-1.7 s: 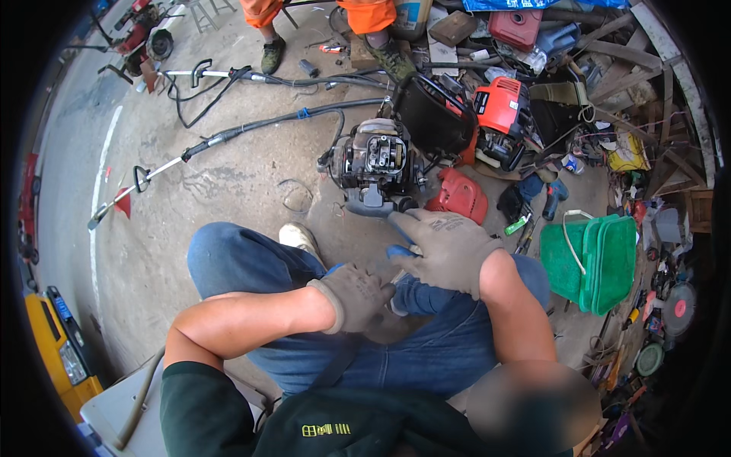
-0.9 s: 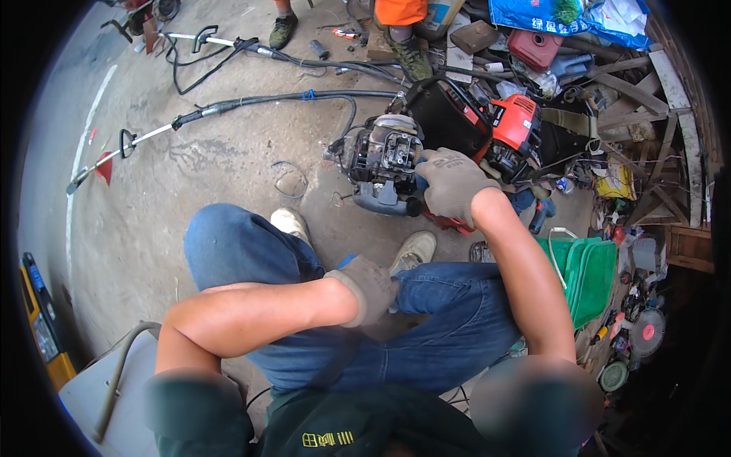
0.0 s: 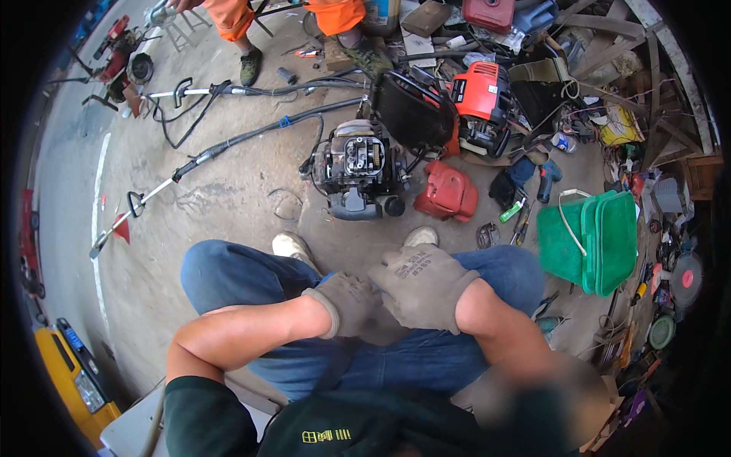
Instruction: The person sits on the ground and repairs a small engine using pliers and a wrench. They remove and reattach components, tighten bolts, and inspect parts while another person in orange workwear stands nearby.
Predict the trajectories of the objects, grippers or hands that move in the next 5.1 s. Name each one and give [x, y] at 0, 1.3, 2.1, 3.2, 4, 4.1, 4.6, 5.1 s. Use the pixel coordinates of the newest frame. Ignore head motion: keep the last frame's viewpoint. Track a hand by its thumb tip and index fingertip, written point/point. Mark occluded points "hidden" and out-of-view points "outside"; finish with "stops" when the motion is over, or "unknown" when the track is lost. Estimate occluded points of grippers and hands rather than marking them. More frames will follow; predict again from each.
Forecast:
left hand: [368, 319]/[368, 302] [352, 195]/[345, 180] [367, 190]/[359, 170] [370, 302]/[362, 277] [373, 307]/[371, 287] [375, 307]/[373, 287] [377, 305]/[374, 282] [381, 302]/[377, 279]
right hand: [390, 296]/[389, 283] [382, 301]/[376, 296] [380, 303]/[375, 296] [389, 285]/[399, 270] [389, 162]/[384, 141] [391, 161]/[388, 142] [395, 166]/[391, 145] [393, 165]/[395, 143]

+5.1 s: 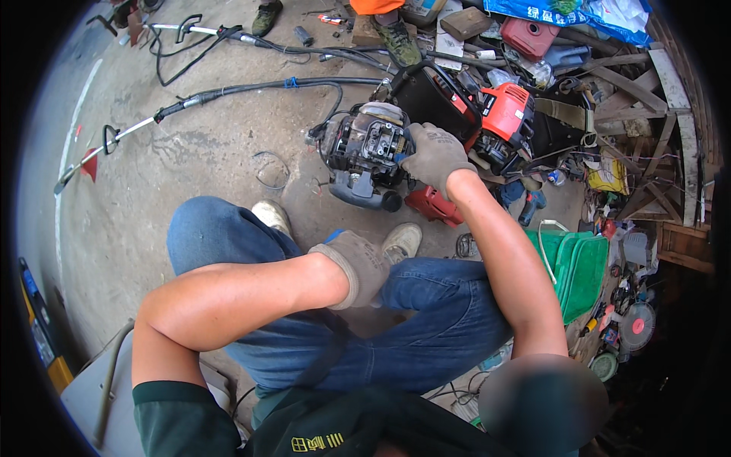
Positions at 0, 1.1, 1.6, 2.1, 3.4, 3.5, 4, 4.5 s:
left hand: [375, 297]/[371, 272] [370, 288]/[388, 248] [375, 290]/[373, 267] [375, 291]/[374, 265] [367, 297]/[367, 271] [360, 287]/[361, 253] [272, 152]/[270, 158] [283, 176]/[277, 182]
right hand: [408, 158]/[414, 136] [410, 146]/[407, 131] [415, 141]/[413, 127] [415, 147]/[406, 134] [416, 153]/[411, 135] [422, 144]/[418, 124] [523, 205]/[519, 164] [516, 191]/[510, 167]

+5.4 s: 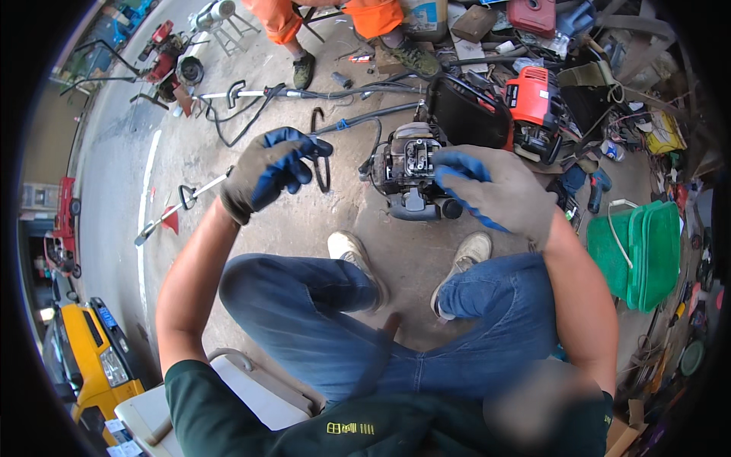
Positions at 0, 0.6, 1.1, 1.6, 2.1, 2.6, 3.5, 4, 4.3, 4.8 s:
black toothed timing belt: [321, 154] [474, 206] [443, 196] [452, 181] [463, 179] [460, 180] [466, 181] [466, 183] [456, 169] [441, 172]
left hand: [304, 142]/[315, 155] [420, 202]/[419, 204] [426, 160]/[437, 158] [415, 198]/[430, 159] [421, 204]/[434, 151] [414, 197]/[432, 150] [426, 207]/[436, 170] [430, 197]/[437, 170] [429, 168]/[433, 155] [408, 142]/[416, 143]
right hand: [442, 173]/[439, 167] [475, 195]/[467, 197] [474, 203]/[480, 205] [486, 206]/[483, 181] [496, 196]/[489, 165] [499, 201]/[492, 169] [496, 202]/[492, 172] [492, 203]/[489, 175] [481, 186]/[479, 160] [481, 150]/[471, 147]

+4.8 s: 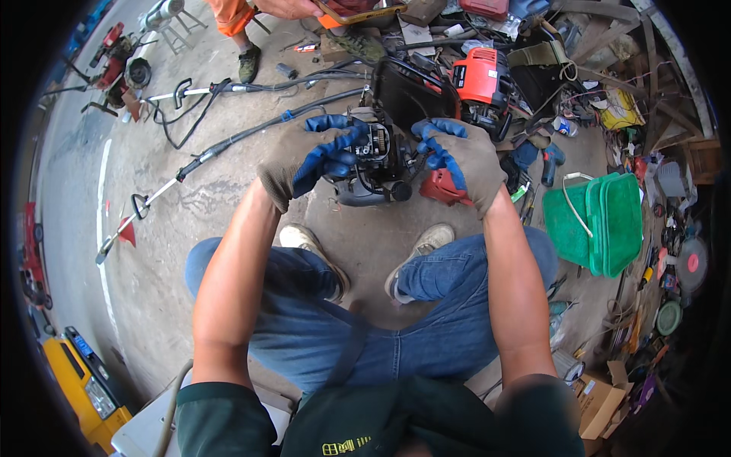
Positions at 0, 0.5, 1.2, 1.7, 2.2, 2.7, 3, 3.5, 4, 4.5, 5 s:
black toothed timing belt: [386, 154] [376, 164] [379, 164] [379, 158] [373, 160] [371, 160] [375, 157] [376, 160] [377, 159] [375, 160] [379, 168]
right hand: [427, 130]/[417, 128] [422, 132]/[410, 131] [408, 138]/[407, 141] [401, 153]/[402, 149] [400, 158]/[400, 150] [400, 160]/[399, 149] [401, 159]/[400, 148] [402, 158]/[401, 149] [402, 160]/[404, 148] [403, 160]/[403, 148] [414, 154]/[417, 153]

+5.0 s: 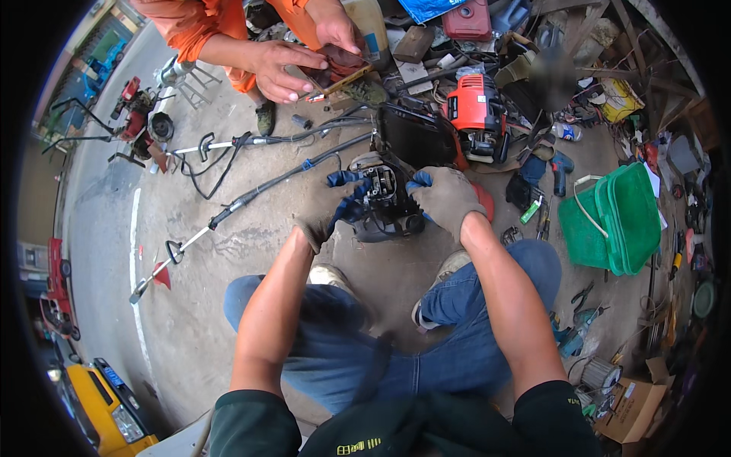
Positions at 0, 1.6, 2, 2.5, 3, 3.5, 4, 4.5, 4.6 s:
black toothed timing belt: [386, 206] [480, 261] [489, 284] [469, 289] [420, 235] [402, 213] hidden hidden hidden
left hand: [359, 181]/[365, 183] [440, 229]/[441, 234] [463, 257]/[464, 262] [454, 270]/[458, 269] [397, 229]/[393, 214] [387, 225]/[386, 208] [395, 226]/[394, 207] stops
right hand: [415, 189]/[420, 188] [523, 233]/[524, 231] [516, 267]/[520, 273] [497, 256]/[499, 255] [432, 188]/[434, 187] [417, 188]/[421, 184] stops

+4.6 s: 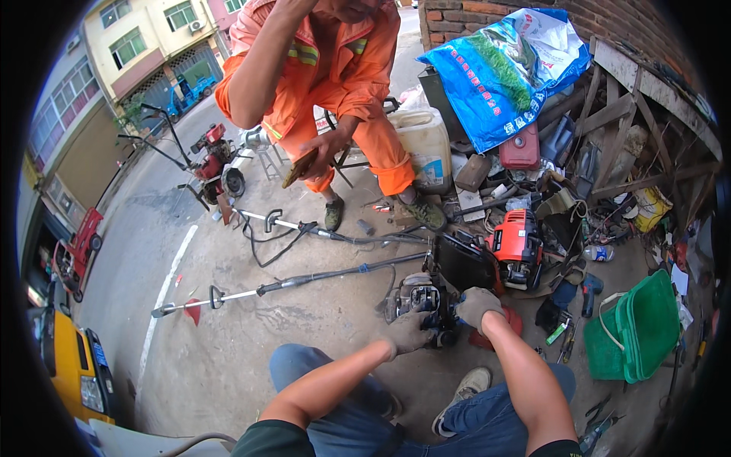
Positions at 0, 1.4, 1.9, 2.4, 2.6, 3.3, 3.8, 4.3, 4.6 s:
left hand: [433, 334]/[434, 318] [439, 322]/[433, 312] [442, 325]/[436, 314] [440, 325]/[435, 317] [440, 326]/[435, 316] [439, 326]/[434, 314] [404, 276]/[406, 274] [422, 298]/[426, 293] [434, 314]/[438, 301]
right hand: [461, 307]/[466, 303] [477, 306]/[481, 303] [477, 308]/[482, 304] [473, 312]/[476, 307] [466, 312]/[470, 306] [465, 309]/[469, 304] [487, 275]/[486, 276] [488, 281]/[487, 281] [488, 289]/[488, 289]

